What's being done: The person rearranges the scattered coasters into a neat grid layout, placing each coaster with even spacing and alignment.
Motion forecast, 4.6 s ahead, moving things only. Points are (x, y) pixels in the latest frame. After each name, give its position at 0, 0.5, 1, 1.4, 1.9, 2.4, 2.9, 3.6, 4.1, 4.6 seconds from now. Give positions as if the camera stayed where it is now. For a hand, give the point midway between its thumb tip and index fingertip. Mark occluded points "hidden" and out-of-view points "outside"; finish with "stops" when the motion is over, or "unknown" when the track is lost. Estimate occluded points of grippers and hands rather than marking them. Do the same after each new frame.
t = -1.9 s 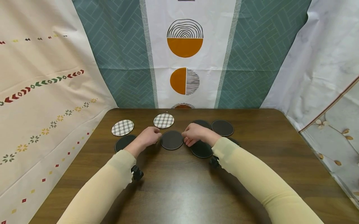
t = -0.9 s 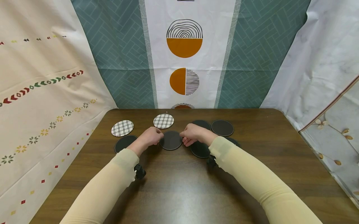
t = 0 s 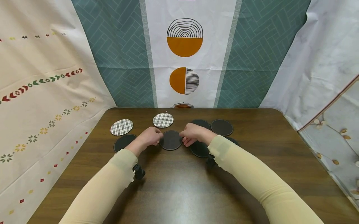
dark brown round coaster: (171, 141) (171, 140) (171, 139) (173, 138) (177, 139) (176, 142) (177, 144) stops

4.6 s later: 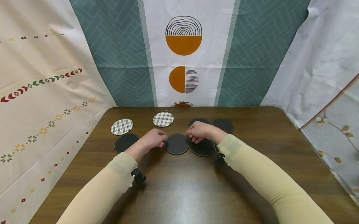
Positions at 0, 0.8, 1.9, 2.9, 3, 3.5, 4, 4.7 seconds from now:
left hand: (166, 138) (155, 122) (153, 117) (153, 116) (154, 119) (155, 121) (153, 121) (155, 119)
right hand: (185, 135) (179, 123) (173, 120) (174, 121) (174, 121) (173, 122) (170, 119) (174, 117)

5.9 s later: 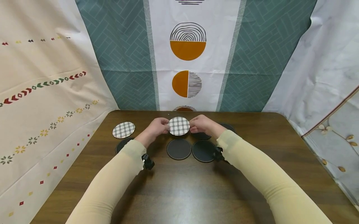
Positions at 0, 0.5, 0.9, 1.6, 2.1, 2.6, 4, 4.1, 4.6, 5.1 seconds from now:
left hand: (168, 125) (170, 126) (171, 126) (170, 126) (170, 127) (168, 125) (134, 131) (130, 132) (118, 138) (111, 141)
right hand: (188, 123) (189, 126) (189, 126) (188, 127) (188, 127) (186, 126) (158, 132) (155, 133) (147, 137) (142, 138)

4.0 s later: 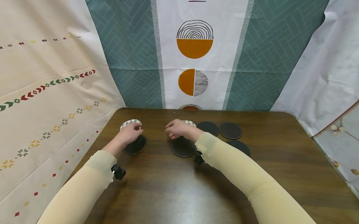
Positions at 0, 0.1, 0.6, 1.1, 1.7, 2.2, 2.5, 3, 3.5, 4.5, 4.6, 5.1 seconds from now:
black round coaster: (135, 145) (135, 145) (135, 145) (135, 145) (135, 145) (135, 145) (135, 145) (134, 145) (135, 144) (137, 141) (138, 141) (146, 139)
left hand: (140, 128) (137, 130) (125, 135) (118, 138) (119, 140) (122, 141) (124, 142) (125, 143) (125, 144) (128, 140) (129, 139) (136, 138)
right hand: (164, 130) (161, 131) (153, 134) (148, 136) (147, 138) (147, 140) (146, 140) (144, 141) (143, 142) (147, 137) (148, 136) (155, 134)

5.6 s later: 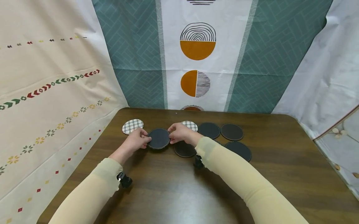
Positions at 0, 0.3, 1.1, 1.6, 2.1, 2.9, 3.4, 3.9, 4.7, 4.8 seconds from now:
left hand: (147, 138) (152, 140) (152, 141) (151, 140) (151, 141) (152, 141) (148, 136) (139, 127) (133, 124) (133, 124)
right hand: (166, 134) (170, 135) (172, 137) (171, 138) (171, 138) (171, 138) (169, 134) (170, 130) (180, 140) (180, 140)

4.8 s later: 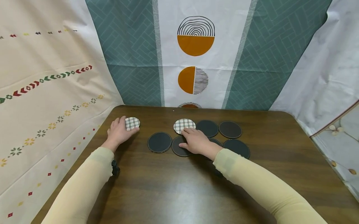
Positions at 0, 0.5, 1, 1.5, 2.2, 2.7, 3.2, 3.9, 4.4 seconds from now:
white plaid round coaster: (130, 124) (130, 124) (130, 124) (130, 124) (130, 124) (131, 123) (132, 123) (148, 119) (160, 119)
left hand: (129, 122) (129, 123) (126, 123) (126, 124) (127, 127) (126, 126) (126, 125) (142, 120) (155, 120)

